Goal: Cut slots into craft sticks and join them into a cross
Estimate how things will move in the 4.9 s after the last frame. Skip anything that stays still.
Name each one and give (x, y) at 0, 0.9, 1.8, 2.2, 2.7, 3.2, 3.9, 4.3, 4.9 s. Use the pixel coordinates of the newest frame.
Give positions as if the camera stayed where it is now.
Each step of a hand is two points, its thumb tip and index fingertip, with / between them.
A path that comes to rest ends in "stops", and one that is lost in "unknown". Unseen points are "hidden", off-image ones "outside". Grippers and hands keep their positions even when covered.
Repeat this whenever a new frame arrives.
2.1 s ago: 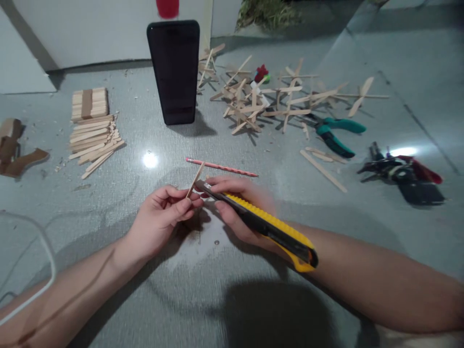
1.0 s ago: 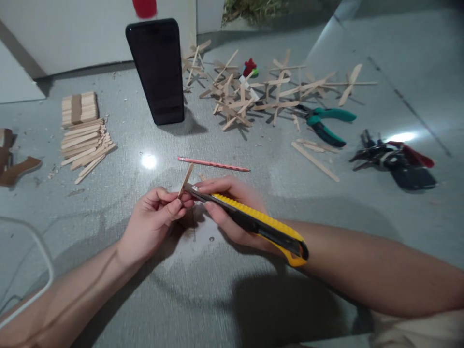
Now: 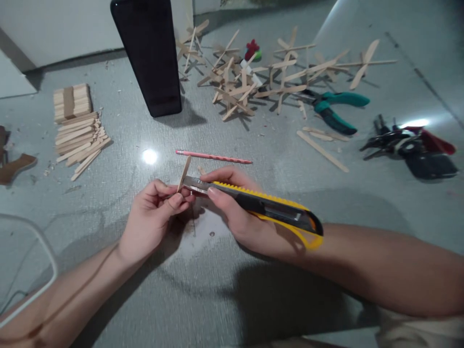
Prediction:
yellow and black utility knife: (254, 203) (266, 212) (254, 217) (257, 220) (252, 217) (269, 190) (263, 216) stops
slotted wooden craft stick: (183, 177) (191, 185) (209, 198) (211, 202) (207, 200) (177, 181) (182, 187) stops
left hand: (187, 196)/(173, 197) (190, 202)/(179, 184) (194, 220)/(205, 217) (199, 224)/(201, 224) (197, 214)/(198, 208) (182, 191)/(182, 207) (188, 195)/(194, 204) (191, 199)/(196, 196) (191, 200)/(193, 194)
right hand: (206, 188)/(202, 184) (210, 192)/(201, 184) (204, 196)/(203, 195) (201, 205)/(208, 200) (200, 201)/(203, 198) (226, 184)/(213, 173) (208, 207)/(204, 199) stops

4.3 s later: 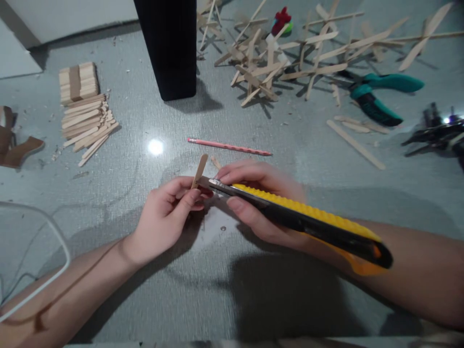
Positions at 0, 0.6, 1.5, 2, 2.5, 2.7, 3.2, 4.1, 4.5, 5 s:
yellow and black utility knife: (292, 214) (290, 213) (289, 198) (288, 194) (287, 181) (283, 177) (279, 171) (299, 169) (310, 178) (318, 185)
slotted wooden craft stick: (197, 178) (197, 177) (197, 177) (198, 176) (199, 178) (200, 177) (201, 175) (201, 183) (199, 189) (199, 195)
left hand: (203, 189)/(208, 187) (203, 191)/(205, 185) (203, 191)/(208, 185) (203, 190)/(204, 186) (206, 190)/(204, 191) (206, 190)/(203, 190) (207, 189)/(203, 190) (199, 189)/(204, 189) (192, 192)/(198, 194) (194, 192)/(195, 198)
right hand: (224, 200)/(222, 192) (222, 197)/(221, 190) (224, 188)/(220, 185) (223, 187)/(219, 182) (222, 184)/(219, 177) (223, 181)/(222, 174) (223, 180)/(219, 171) (256, 187)/(213, 168) (248, 200)/(205, 171) (249, 207)/(202, 175)

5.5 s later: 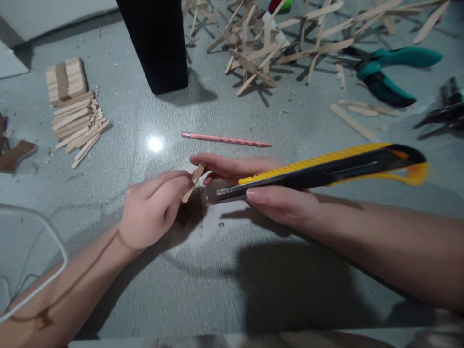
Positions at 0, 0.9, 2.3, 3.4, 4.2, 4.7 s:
yellow and black utility knife: (312, 173) (314, 183) (320, 196) hidden (221, 189) (259, 137)
slotted wooden craft stick: (193, 184) (196, 185) (193, 182) (186, 161) (177, 159) (188, 177)
left hand: (182, 187)/(193, 186) (185, 191)/(189, 194) (183, 188)/(190, 188) (181, 174)/(184, 169) (178, 170)/(175, 166) (178, 170)/(176, 172)
right hand: (244, 197)/(198, 161) (237, 209)/(192, 172) (237, 219)/(192, 167) unknown

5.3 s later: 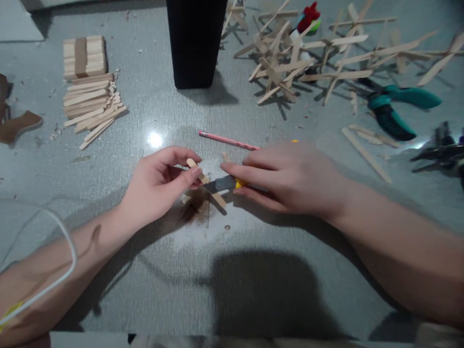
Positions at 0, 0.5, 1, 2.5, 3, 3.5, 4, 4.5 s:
yellow and black utility knife: (246, 178) (246, 176) (247, 175) (242, 180) (241, 177) (247, 167) (261, 155) (263, 152)
slotted wooden craft stick: (206, 184) (206, 177) (207, 171) (202, 176) (202, 169) (196, 167) (193, 173) (196, 168)
left hand: (204, 170)/(200, 165) (203, 164)/(206, 165) (217, 185)/(211, 166) (210, 182)/(202, 178) (206, 181)/(206, 165) (205, 178)/(204, 171) (199, 168)/(198, 157) (200, 176)/(203, 158)
right hand: (236, 188)/(224, 172) (236, 184)/(224, 167) (236, 182)/(223, 163) (229, 189)/(220, 168) (230, 185)/(221, 164) (236, 173)/(229, 156) (248, 156)/(242, 158) (251, 155)/(241, 155)

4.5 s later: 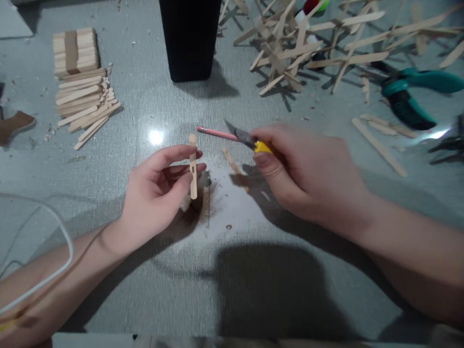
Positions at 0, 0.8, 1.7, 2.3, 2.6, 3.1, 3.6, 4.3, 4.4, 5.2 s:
yellow and black utility knife: (265, 148) (242, 175) (249, 162) (242, 175) (244, 175) (244, 177) (245, 174) (246, 176) (243, 176) (259, 138)
slotted wooden craft stick: (193, 167) (198, 162) (198, 166) (201, 163) (201, 161) (200, 162) (203, 159) (189, 150) (191, 155) (184, 154)
left hand: (198, 175)/(200, 156) (200, 183)/(200, 152) (202, 180)/(197, 150) (200, 183)/(200, 151) (200, 182)/(200, 143) (199, 183)/(199, 143) (201, 178)/(206, 151) (195, 163)/(191, 137) (197, 165)/(194, 151) (183, 157)/(190, 144)
right hand: (252, 152)/(241, 151) (235, 182)/(229, 167) (240, 169)/(238, 152) (234, 182)/(232, 164) (235, 181)/(233, 167) (234, 182)/(231, 171) (237, 178)/(231, 166) (236, 181)/(231, 169) (234, 182)/(230, 170) (250, 144)/(243, 137)

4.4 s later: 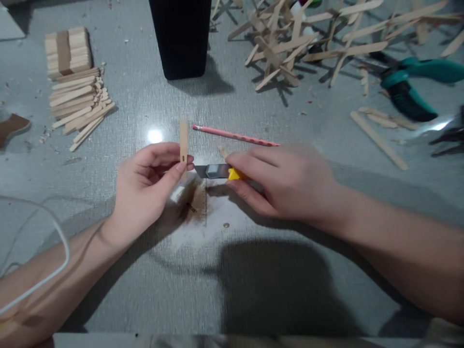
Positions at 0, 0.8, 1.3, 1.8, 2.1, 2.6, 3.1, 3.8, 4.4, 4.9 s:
yellow and black utility knife: (239, 174) (254, 135) (252, 138) (266, 129) (282, 125) (246, 165) (252, 158) (249, 159) (244, 166) (252, 159)
slotted wooden craft stick: (183, 154) (179, 153) (183, 152) (173, 148) (170, 151) (164, 154) stops
notched wooden craft stick: hidden (235, 169) (235, 169) (235, 169) (235, 169) (224, 170) (224, 186) stops
left hand: (192, 164)/(188, 149) (178, 156)/(185, 142) (181, 161)/(187, 138) (169, 153)/(174, 149) (205, 192)/(210, 170) (217, 225)/(205, 173) (223, 225)/(202, 172) (216, 221)/(203, 176) (212, 206)/(205, 183) (211, 196)/(191, 184)
right hand: (230, 180)/(226, 168) (245, 141)/(239, 134) (241, 144)/(237, 136) (250, 139)/(250, 98) (272, 124)/(253, 89) (236, 183)/(220, 130) (229, 173)/(213, 128) (230, 174)/(215, 124) (229, 181)/(212, 127) (237, 177)/(212, 128)

